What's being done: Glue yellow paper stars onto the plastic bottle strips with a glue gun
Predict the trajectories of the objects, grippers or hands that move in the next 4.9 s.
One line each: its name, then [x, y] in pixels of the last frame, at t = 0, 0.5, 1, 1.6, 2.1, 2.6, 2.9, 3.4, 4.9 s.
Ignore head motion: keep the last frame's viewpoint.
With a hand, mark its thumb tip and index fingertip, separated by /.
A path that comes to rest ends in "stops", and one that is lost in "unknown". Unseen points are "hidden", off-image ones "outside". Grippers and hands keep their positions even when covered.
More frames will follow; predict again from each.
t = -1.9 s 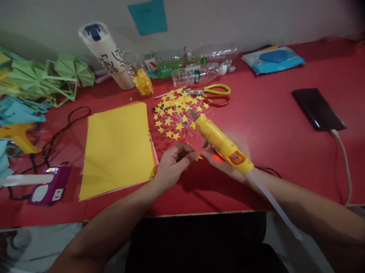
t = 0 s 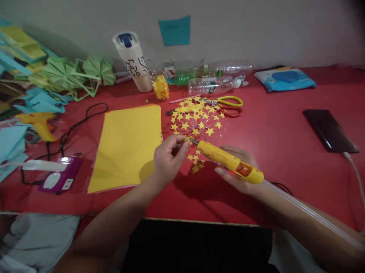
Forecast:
yellow hot glue gun: [228, 161] [227, 161] [226, 161] [240, 153] [233, 160] [245, 147] [231, 144] [227, 143] [232, 153]
yellow paper star: [188, 140] [187, 140] [187, 140] [204, 154] [207, 161] [198, 151] [200, 152] [208, 145] [214, 148]
left hand: [186, 143]/[188, 146] [187, 143]/[188, 146] [187, 143]/[188, 147] [203, 157]/[200, 156] [206, 161]/[202, 166] [201, 156]/[203, 153] [204, 155]/[205, 140] [205, 157]/[208, 143] [205, 159]/[215, 148]
right hand: [211, 164]/[225, 173] [211, 166]/[222, 173] [211, 166]/[223, 174] [217, 155]/[220, 158] [212, 159]/[215, 162] [217, 150]/[220, 151] [215, 143]/[216, 146] [213, 142]/[214, 145] [221, 145]/[218, 150]

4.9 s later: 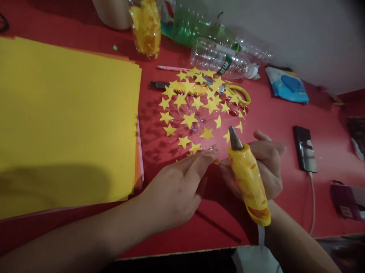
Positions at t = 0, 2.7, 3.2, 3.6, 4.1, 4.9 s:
yellow hot glue gun: [248, 180] [260, 162] [276, 164] [300, 153] [292, 159] [285, 166]
cut plastic bottle with stars on its strips: [200, 115] [198, 121] [208, 123] stops
yellow paper star: [217, 161] [208, 163] [220, 162] stops
left hand: [202, 176]/[217, 160] [193, 177]/[205, 151] [191, 174]/[205, 155] [193, 177]/[189, 178] [178, 161]/[178, 159] [181, 151]/[182, 148]
right hand: [230, 161]/[226, 168] [234, 154]/[237, 152] [247, 155]/[255, 157] [262, 150]/[258, 149] [259, 156]/[263, 158] [256, 164]/[261, 168]

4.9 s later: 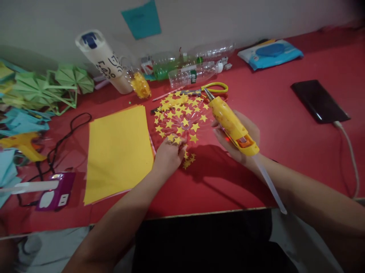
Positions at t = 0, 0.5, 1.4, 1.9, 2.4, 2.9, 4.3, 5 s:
yellow hot glue gun: [233, 125] [245, 119] [213, 159] [220, 154] [213, 160] [212, 160] [212, 160] [215, 154]
yellow paper star: hidden hidden [194, 156] [170, 144] [170, 142] stops
left hand: [183, 146]/[185, 145] [181, 145]/[183, 148] [197, 162]/[188, 155] [170, 148]/[172, 152] [168, 145]/[172, 151] [168, 146]/[172, 149] [167, 145]/[172, 150] [167, 145]/[169, 149]
right hand: [214, 131]/[219, 132] [221, 125]/[225, 129] [198, 158]/[201, 159] [200, 162]/[205, 160] [197, 169]/[207, 169] [196, 168]/[209, 169] [196, 167]/[211, 169] [197, 162]/[207, 165]

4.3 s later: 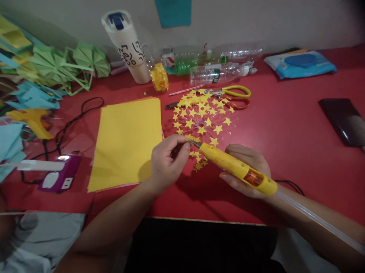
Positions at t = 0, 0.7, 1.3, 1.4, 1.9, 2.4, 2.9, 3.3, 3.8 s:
yellow hot glue gun: [236, 167] [241, 162] [222, 134] [216, 133] [210, 119] [205, 129] [238, 136] [295, 97] [246, 156]
yellow paper star: [190, 139] [188, 138] hidden hidden hidden hidden hidden [204, 142] [191, 136]
left hand: [187, 144]/[191, 150] [186, 143]/[188, 148] [241, 189]/[233, 192] [241, 188]/[229, 190] [222, 183]/[208, 178] [228, 178]/[221, 182] [244, 193]/[238, 197] [204, 147]/[203, 155] [189, 140]/[191, 146]
right hand: [216, 172]/[231, 176] [219, 167]/[229, 171] [215, 145]/[204, 139] [214, 146]/[201, 135] [268, 146]/[270, 148] [291, 117]/[276, 149] [237, 165]/[212, 144] [263, 121]/[243, 119] [230, 166]/[219, 161]

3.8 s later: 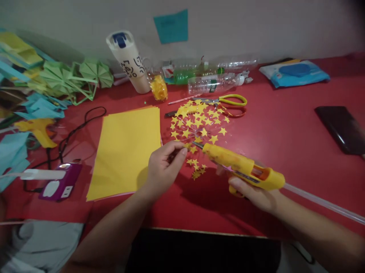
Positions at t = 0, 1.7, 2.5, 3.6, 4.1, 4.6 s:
yellow hot glue gun: [241, 166] [252, 173] [247, 154] [225, 158] [228, 154] [244, 175]
yellow paper star: [188, 146] [207, 166] [194, 153] [201, 153] [203, 152] [203, 151]
left hand: [185, 150]/[187, 155] [206, 167]/[202, 175] [196, 156]/[196, 154] [197, 152]/[200, 152] [199, 150]/[203, 152] [198, 148]/[202, 149]
right hand: [225, 176]/[215, 170] [219, 164]/[220, 164] [219, 153]/[223, 157] [213, 152]/[213, 156] [213, 150]/[212, 153] [218, 162]/[222, 170]

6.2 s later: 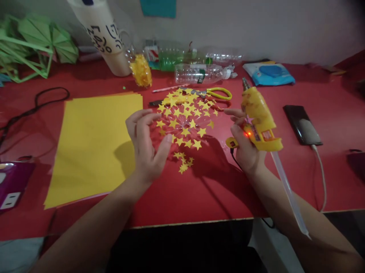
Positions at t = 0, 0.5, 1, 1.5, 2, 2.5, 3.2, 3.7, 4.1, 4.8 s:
yellow hot glue gun: [259, 118] [238, 131] [223, 133] [250, 129] [259, 125] [252, 130] [242, 141] [213, 166] [212, 161] [213, 157]
yellow paper star: hidden hidden hidden hidden hidden hidden [180, 155] [193, 161] [195, 159] [198, 158]
left hand: [169, 136]/[164, 120] [156, 113]/[160, 112] [159, 103]/[165, 105] [142, 118]/[140, 115] [192, 166]/[181, 172] [178, 155]/[179, 152] [185, 155]/[186, 156] [198, 162]/[191, 162] [199, 160]/[195, 162] [198, 156]/[191, 167]
right hand: [229, 128]/[229, 130] [216, 136]/[217, 133] [209, 140]/[212, 136] [226, 132]/[227, 136] [233, 130]/[232, 130] [227, 135]/[231, 134] [221, 142]/[225, 144] [206, 166]/[209, 167] [202, 164]/[211, 166] [199, 161]/[210, 164]

